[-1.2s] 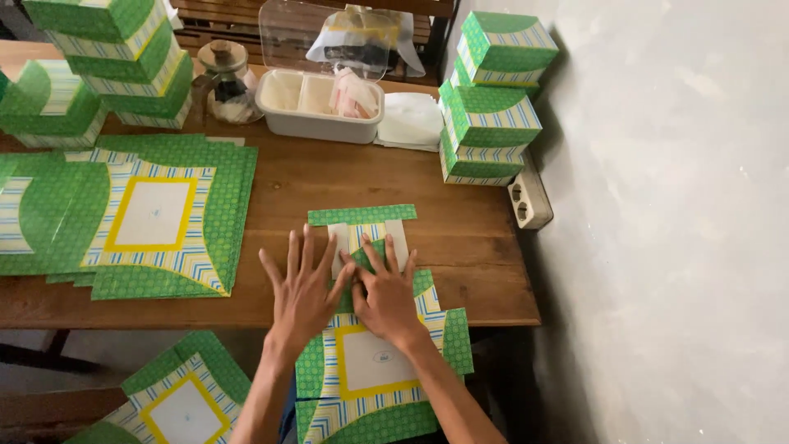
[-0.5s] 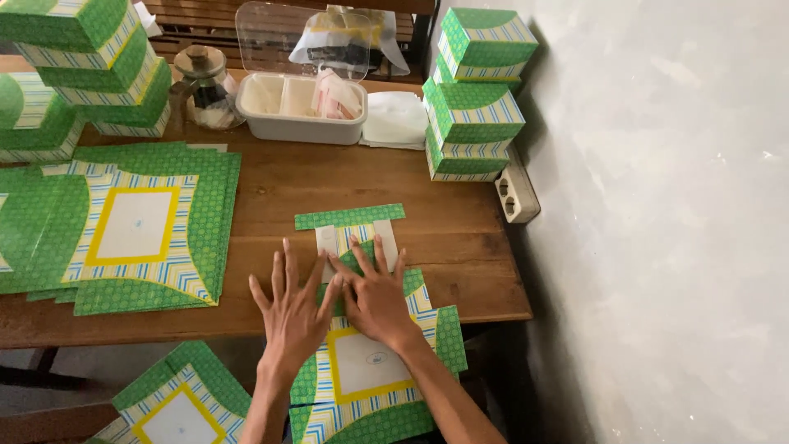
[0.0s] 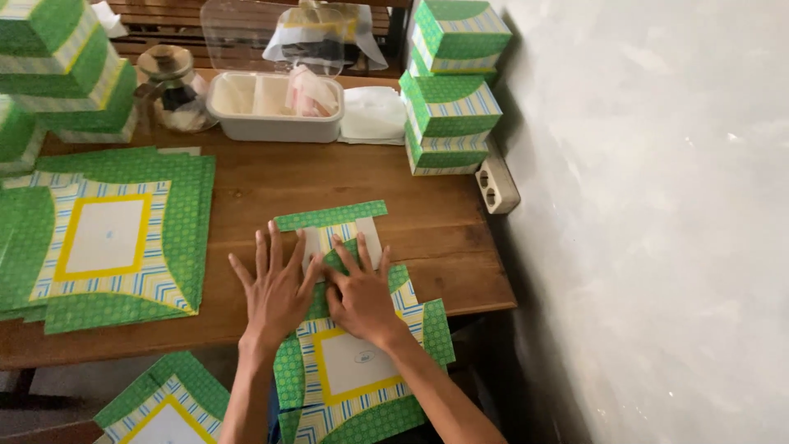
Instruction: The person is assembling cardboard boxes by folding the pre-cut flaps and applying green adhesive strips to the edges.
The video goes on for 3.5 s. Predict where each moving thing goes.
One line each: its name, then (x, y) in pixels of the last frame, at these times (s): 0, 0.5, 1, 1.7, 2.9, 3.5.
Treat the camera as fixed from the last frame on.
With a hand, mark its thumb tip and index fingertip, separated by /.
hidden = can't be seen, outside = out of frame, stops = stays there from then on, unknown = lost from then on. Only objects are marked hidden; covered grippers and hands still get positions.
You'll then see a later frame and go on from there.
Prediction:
left hand: (318, 261)/(303, 229) (327, 306)/(311, 275) (323, 242)/(299, 223) (323, 301)/(311, 267) (313, 241)/(304, 222) (336, 277)/(298, 244)
right hand: (328, 284)/(318, 266) (330, 291)/(311, 257) (328, 287)/(316, 269) (323, 284)/(312, 257) (330, 285)/(317, 265) (361, 256)/(382, 218)

